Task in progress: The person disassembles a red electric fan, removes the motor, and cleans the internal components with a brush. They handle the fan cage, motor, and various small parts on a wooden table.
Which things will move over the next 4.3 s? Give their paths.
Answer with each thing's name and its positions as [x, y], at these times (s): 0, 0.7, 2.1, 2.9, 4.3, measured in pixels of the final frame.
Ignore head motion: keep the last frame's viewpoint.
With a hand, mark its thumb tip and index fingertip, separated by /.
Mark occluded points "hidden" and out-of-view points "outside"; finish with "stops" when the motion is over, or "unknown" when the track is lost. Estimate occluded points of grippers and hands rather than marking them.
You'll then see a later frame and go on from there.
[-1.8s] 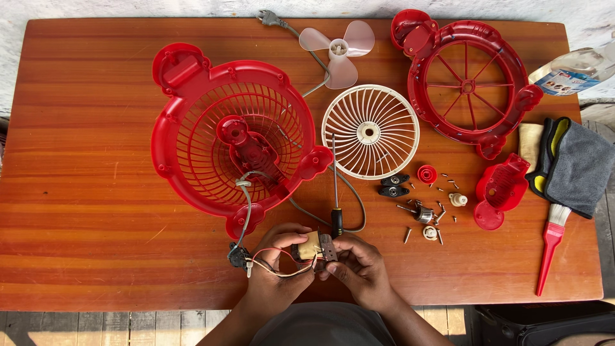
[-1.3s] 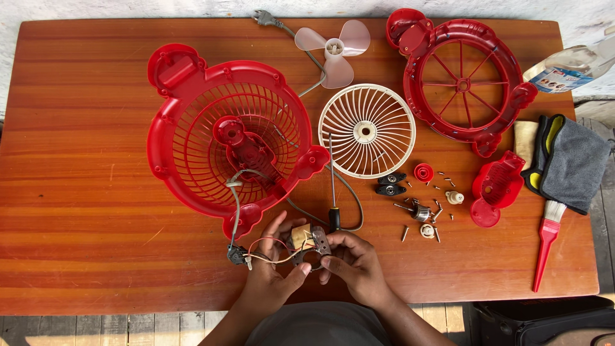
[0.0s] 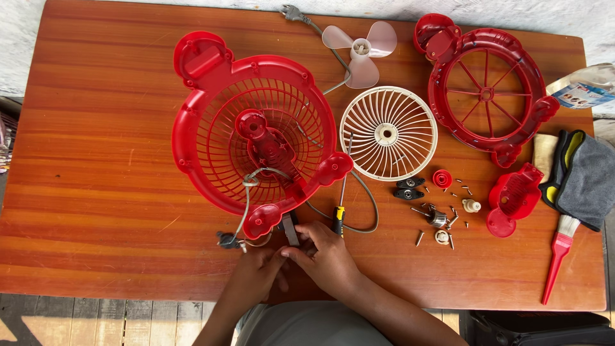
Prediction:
red fan cage housing: [256, 136] [257, 140] [237, 118] stops
white round fan grille: [387, 134] [387, 134] [387, 134] [387, 140] [396, 116]
left hand: [285, 252]/[286, 268] [300, 252]/[285, 220] [299, 236]/[285, 237] [363, 194]/[377, 182] [364, 254]/[363, 246]
right hand: [285, 252]/[295, 229] [320, 208]/[324, 175] [364, 240]/[363, 228] [449, 237]/[456, 228] [431, 223]/[438, 205]

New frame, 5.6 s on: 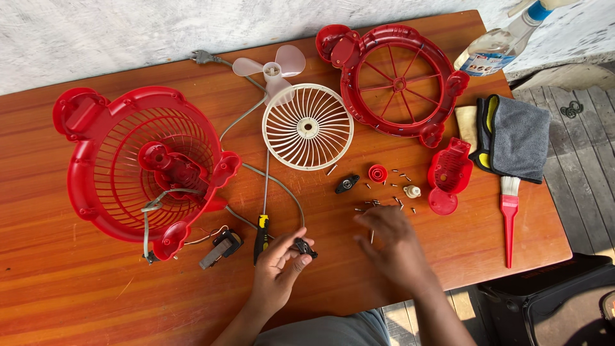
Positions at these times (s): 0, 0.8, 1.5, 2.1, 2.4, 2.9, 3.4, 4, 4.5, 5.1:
black bearing bracket: [304, 248] [287, 238] [291, 227] [288, 232] [290, 235] [288, 243] [288, 244] [300, 246] [284, 240] [283, 238]
black bearing bracket: [347, 184] [347, 184] [347, 184] [347, 184] [347, 184] [347, 184] [347, 184] [347, 184] [345, 187] [317, 236]
metal motor rotor with shaft: hidden [356, 222] [324, 239] [324, 235] [321, 235] [318, 238] [316, 239] [308, 245] [293, 242] [293, 239]
left hand: [308, 258]/[305, 232] [289, 238]/[295, 223] [291, 241]/[290, 222] [290, 250]/[284, 233] [294, 254]/[285, 234] [298, 264]/[284, 230] [300, 262]/[286, 233] [309, 268]/[298, 236] [293, 255]/[284, 236] [294, 252]/[283, 232]
right hand: [359, 237]/[359, 216] [355, 231]/[349, 208] [324, 251]/[316, 226] [321, 251]/[320, 224] [318, 250]/[314, 226] [317, 258]/[314, 226] [317, 257]/[310, 226] [311, 264]/[308, 238] [363, 198]/[348, 180] [326, 233]/[309, 229]

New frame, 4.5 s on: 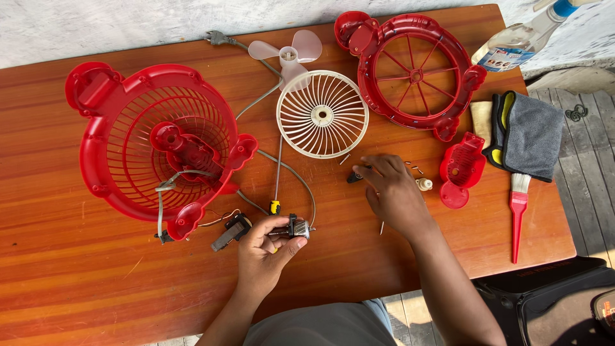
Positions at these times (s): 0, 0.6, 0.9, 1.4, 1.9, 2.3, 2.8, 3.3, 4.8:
black bearing bracket: [292, 226] [291, 224] [294, 228] [294, 228] [292, 230] [297, 232] [302, 233] [305, 243] [306, 248]
black bearing bracket: [356, 176] [326, 224] [317, 227] [313, 226] [314, 229] [314, 230] [318, 226] [322, 240] [322, 245]
metal motor rotor with shaft: [301, 229] [301, 226] [303, 229] [304, 231] [301, 231] [306, 233] [310, 230] [314, 242] [314, 247]
left hand: [300, 241]/[292, 222] [301, 239]/[290, 218] [302, 242]/[292, 222] [302, 241]/[293, 223] [301, 244]/[291, 225] [304, 244]/[297, 226] [307, 254]/[296, 214] [312, 268]/[299, 222] [313, 272]/[305, 227]
right hand: [371, 188]/[358, 169] [333, 221]/[317, 216] [326, 226]/[311, 215] [321, 238]/[312, 215] [320, 240]/[313, 217] [318, 242]/[311, 222] [322, 247]/[318, 209] [325, 274]/[325, 215] [322, 275]/[317, 222]

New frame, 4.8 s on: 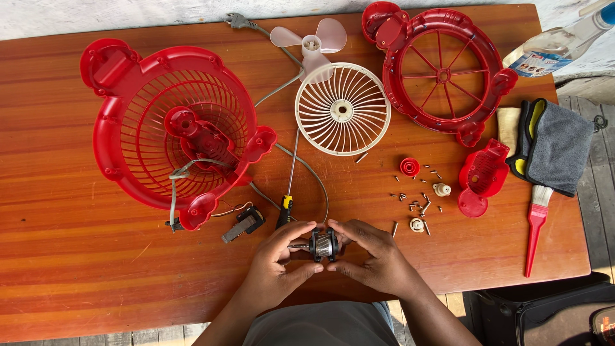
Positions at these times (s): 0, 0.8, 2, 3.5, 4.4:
black bearing bracket: [315, 245] [311, 251] [312, 259] [311, 263] [307, 239]
black bearing bracket: [332, 244] [327, 251] [331, 258] [330, 262] [325, 241]
metal motor rotor with shaft: [324, 245] [319, 247] [321, 254] [320, 258] [317, 242]
left hand: [321, 270]/[316, 225] [322, 260]/[315, 236] [314, 269]/[298, 235] [313, 271]/[301, 248] [309, 256]/[298, 230]
right hand: [330, 273]/[329, 220] [330, 262]/[328, 241] [333, 269]/[330, 247] [331, 272]/[328, 251] [336, 257]/[329, 228]

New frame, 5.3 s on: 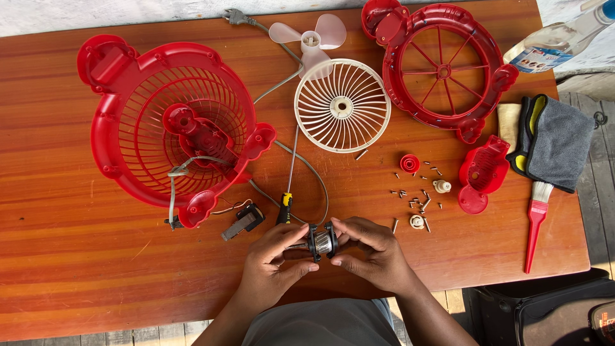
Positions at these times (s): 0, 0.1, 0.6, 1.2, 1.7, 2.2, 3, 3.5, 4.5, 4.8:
black bearing bracket: [313, 243] [313, 243] [313, 244] [309, 238] [306, 241] [297, 239] [320, 249] [321, 250] [350, 225] [351, 226]
black bearing bracket: [332, 239] [332, 240] [332, 241] [327, 240] [327, 241] [361, 193] stops
metal motor rotor with shaft: [323, 242] [323, 242] [323, 243] [319, 241] [316, 243] [307, 239] [330, 245] [348, 244] [391, 212] [393, 213]
left hand: [316, 268]/[310, 226] [314, 266]/[310, 226] [316, 269]/[310, 226] [315, 254]/[304, 220] [316, 258]/[303, 220] [310, 252]/[296, 216] [331, 271]/[328, 222] [331, 270]/[327, 226] [356, 243]/[346, 207] [360, 246]/[346, 201]
right hand: [333, 265]/[332, 220] [333, 266]/[331, 220] [333, 266]/[330, 220] [332, 253]/[326, 223] [329, 256]/[326, 232] [362, 201]/[364, 183] [331, 261]/[330, 232] [351, 260]/[348, 234] [387, 223]/[396, 204] [390, 224]/[391, 202]

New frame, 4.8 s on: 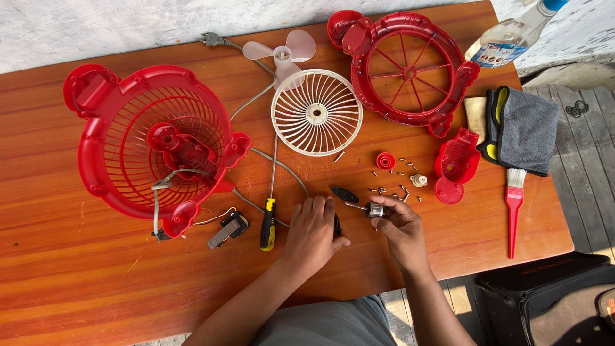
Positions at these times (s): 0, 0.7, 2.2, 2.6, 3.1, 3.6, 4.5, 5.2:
metal motor rotor with shaft: [375, 210] [362, 179] stops
yellow and black screwdriver: [271, 200] [271, 200] [267, 205] [281, 219] [391, 219] [450, 212] [441, 204] [441, 206]
left hand: [347, 245]/[329, 202] [195, 241]/[181, 236] [217, 263]/[218, 266] [230, 277]/[217, 284] [289, 258]/[280, 259] [303, 246]/[306, 237] [300, 237]/[303, 233] [330, 215]/[316, 167]
right hand: [373, 221]/[372, 199] [362, 188]/[363, 169] [253, 243]/[261, 220] [291, 252]/[288, 237] [405, 241]/[404, 233] [448, 232]/[457, 215] [437, 220]/[456, 209] [362, 172]/[302, 174]

